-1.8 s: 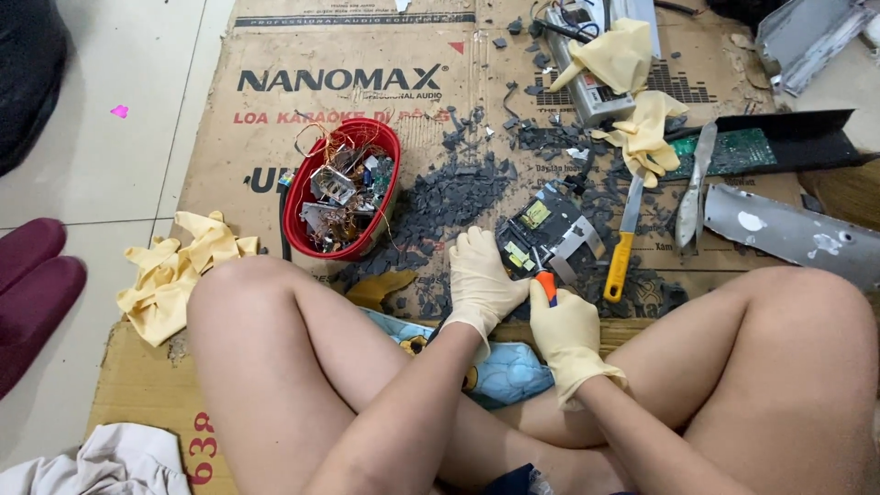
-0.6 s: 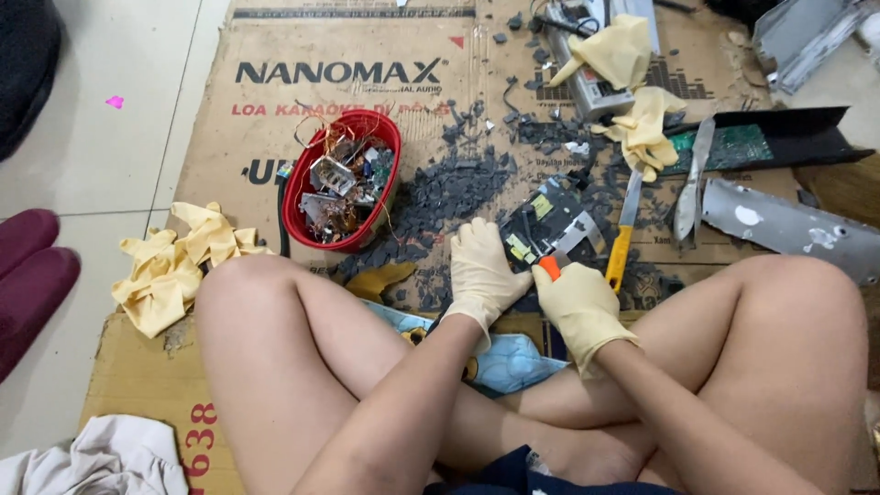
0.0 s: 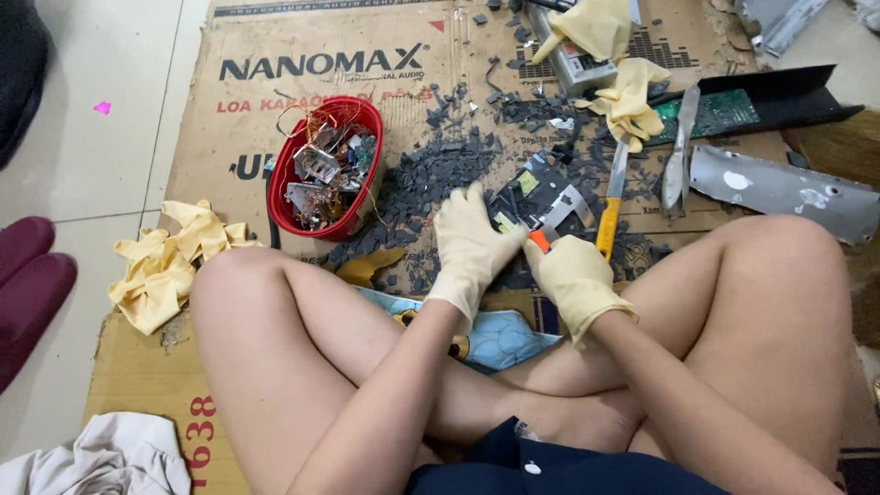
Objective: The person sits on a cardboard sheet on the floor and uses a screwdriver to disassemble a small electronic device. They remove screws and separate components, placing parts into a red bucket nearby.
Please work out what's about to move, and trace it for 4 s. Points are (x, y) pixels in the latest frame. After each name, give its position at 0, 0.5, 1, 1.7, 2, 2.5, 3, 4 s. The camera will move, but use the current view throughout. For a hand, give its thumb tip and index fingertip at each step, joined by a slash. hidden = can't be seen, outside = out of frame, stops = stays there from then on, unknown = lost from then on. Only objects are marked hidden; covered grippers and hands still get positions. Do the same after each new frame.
orange and blue screwdriver: (542, 243) (547, 241) (621, 228) (585, 248) stops
left hand: (526, 231)/(481, 192) (527, 203)/(513, 195) (552, 246)/(490, 171) (523, 245)/(486, 219) stops
right hand: (529, 244)/(551, 266) (535, 243)/(544, 265) (607, 225)/(632, 243) (515, 208)/(532, 201) (517, 192)/(527, 196) (544, 180)/(553, 210) (515, 206)/(519, 204) (521, 183)/(526, 195)

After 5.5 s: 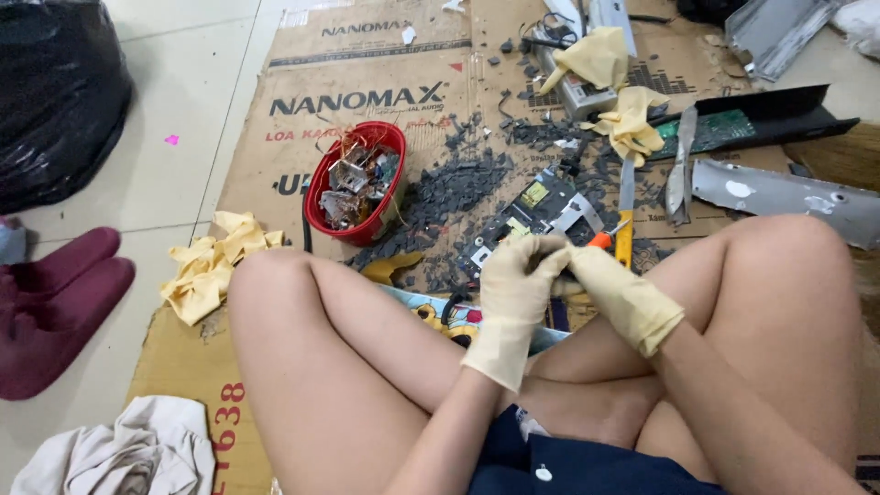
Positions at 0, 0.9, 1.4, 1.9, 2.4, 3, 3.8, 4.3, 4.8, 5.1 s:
orange and blue screwdriver: (598, 243) (598, 243) (598, 243) (598, 243) (598, 243) (598, 243) (582, 248) (584, 243) (583, 234) (583, 234)
small black cylindrical capacitor: hidden (533, 266) (526, 263) (535, 262) (484, 248) (376, 150) stops
left hand: (573, 254)/(570, 245) (536, 246)/(528, 242) (502, 242)/(519, 247) (526, 256)/(530, 253) (464, 247)/(474, 249) (448, 228)/(447, 220) (510, 271)/(470, 226) (536, 247)/(517, 217) (536, 248)/(506, 191) (522, 258)/(469, 222)
right hand: (559, 257)/(540, 261) (539, 237)/(538, 248) (522, 230)/(539, 246) (556, 225)/(550, 255) (572, 221)/(533, 246) (560, 227)/(530, 255) (581, 239)/(601, 255) (561, 239)/(591, 251) (562, 242)/(587, 248) (560, 246)/(583, 255)

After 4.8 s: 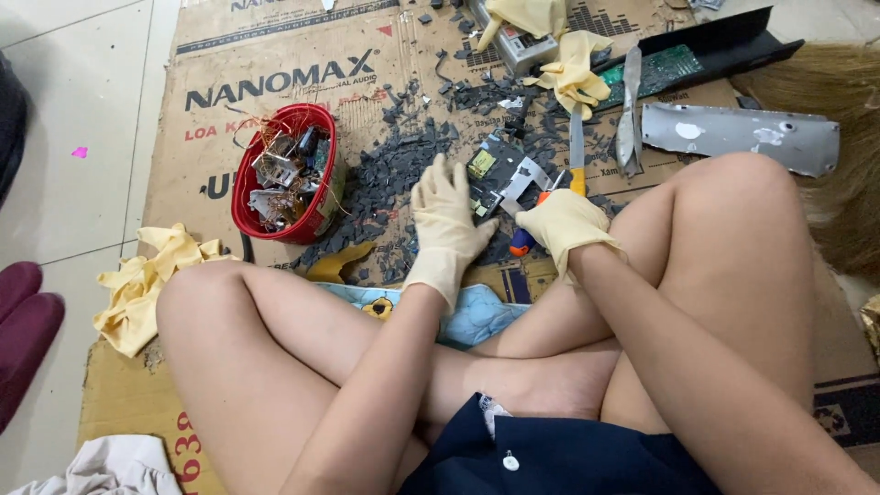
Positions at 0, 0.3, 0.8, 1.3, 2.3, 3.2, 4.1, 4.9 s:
orange and blue screwdriver: (539, 206) (540, 206) (516, 190) (506, 201) (504, 198) (510, 225) (497, 223) (485, 210)
left hand: (495, 224)/(457, 167) (481, 238)/(423, 205) (476, 251)/(436, 215) (472, 251)/(434, 214) (474, 251)/(438, 212) (469, 252)/(444, 200) (463, 259)/(440, 221) (461, 255)/(438, 217)
right hand: (520, 216)/(549, 217) (519, 220)/(546, 225) (510, 183)/(517, 184) (501, 211)/(511, 210) (503, 210)/(509, 208) (507, 237)/(521, 210) (508, 238)/(511, 218) (490, 231)/(489, 213)

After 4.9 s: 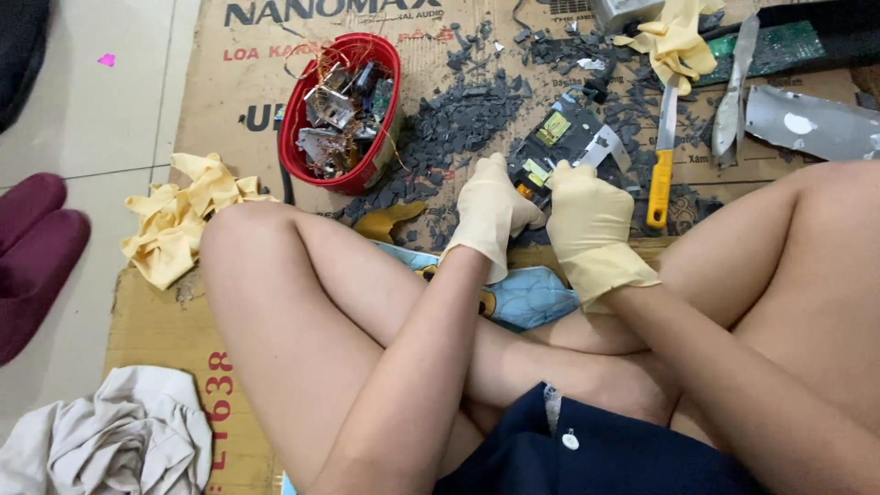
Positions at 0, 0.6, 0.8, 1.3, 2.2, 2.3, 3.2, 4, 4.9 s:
orange and blue screwdriver: (567, 179) (570, 188) (565, 190) (586, 192) (564, 182) (570, 175) (632, 146) (552, 158) (658, 143)
black power adapter circuit board: (547, 154) (543, 154) (546, 155) (549, 156) (549, 154) (547, 154) (550, 105) (526, 123) (526, 115)
left hand: (525, 225)/(502, 179) (528, 228)/(503, 180) (526, 226)/(502, 180) (528, 227)/(503, 181) (525, 229)/(500, 178) (527, 227)/(500, 179) (512, 177)/(497, 120) (469, 165)/(487, 123) (491, 170)/(474, 120)
right hand: (558, 201)/(560, 181) (572, 201)/(566, 186) (568, 200)/(571, 180) (579, 202)/(590, 187) (556, 195)/(577, 185) (562, 177)/(570, 174) (616, 168)/(649, 131) (542, 172)/(554, 173) (648, 173)/(655, 160)

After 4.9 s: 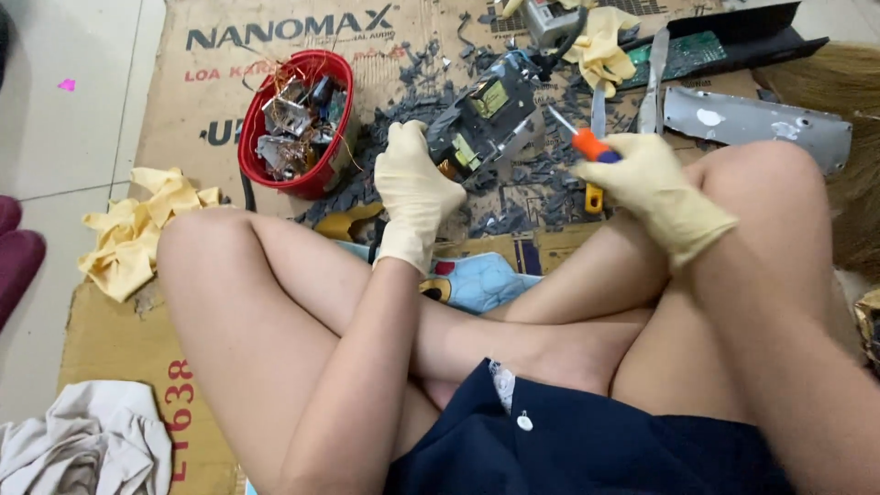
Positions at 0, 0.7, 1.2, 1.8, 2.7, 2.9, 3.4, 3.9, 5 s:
orange and blue screwdriver: (591, 146) (614, 149) (653, 127) (577, 160) (572, 164) (579, 170) (569, 176) (578, 220) (616, 159)
black power adapter circuit board: (474, 127) (480, 169) (492, 160) (478, 160) (508, 182) (504, 178) (502, 168) (430, 133) (475, 163)
left hand: (446, 178)/(427, 133) (529, 200)/(512, 159) (498, 171)/(494, 163) (488, 201)/(442, 168) (487, 222)/(472, 161) (490, 227)/(467, 162) (501, 212)/(470, 155) (458, 182)/(394, 137) (528, 199)/(493, 135)
right hand: (585, 173)/(591, 162) (606, 179)/(607, 170) (633, 144)/(622, 141) (569, 174)/(577, 169) (565, 175)/(570, 154) (570, 175)/(580, 168) (566, 178)/(586, 197) (581, 230)/(584, 225) (604, 176)/(620, 153)

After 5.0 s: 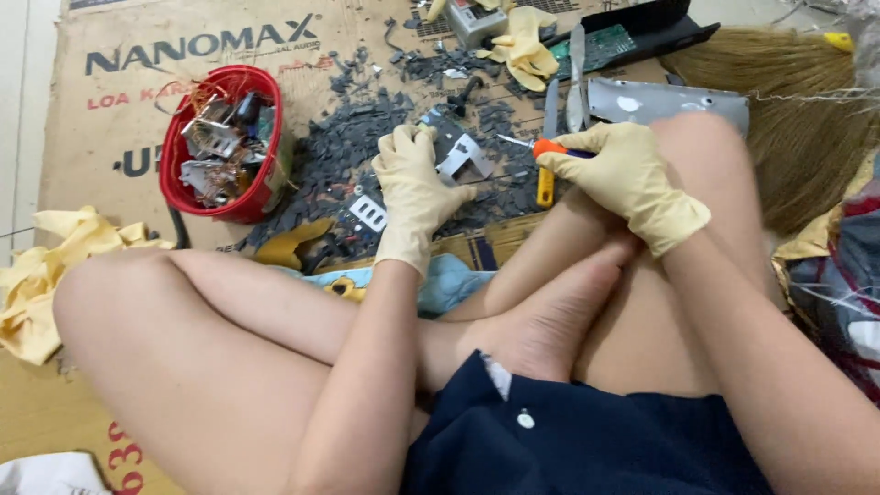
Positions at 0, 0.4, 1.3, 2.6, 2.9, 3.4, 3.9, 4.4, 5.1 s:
orange and blue screwdriver: (551, 151) (552, 206) (556, 171) (552, 136) (547, 140) (539, 155) (526, 157) (509, 169) (497, 182)
black power adapter circuit board: (419, 165) (410, 171) (410, 171) (410, 171) (410, 171) (410, 171) (410, 171) (417, 170) (439, 179)
left hand: (476, 196)/(435, 137) (488, 255)/(460, 152) (502, 205)/(476, 151) (448, 144)/(447, 142) (497, 229)/(477, 171) (489, 203)/(449, 162) (504, 259)/(461, 163) (440, 210)/(371, 169) (442, 220)/(404, 167)
right hand: (543, 167)/(554, 145) (562, 213)/(564, 197) (559, 185)/(557, 166) (548, 145)/(558, 124) (545, 149)/(553, 128) (538, 164)/(544, 143) (528, 171)/(534, 148) (506, 179)/(507, 162) (496, 188)/(500, 175)

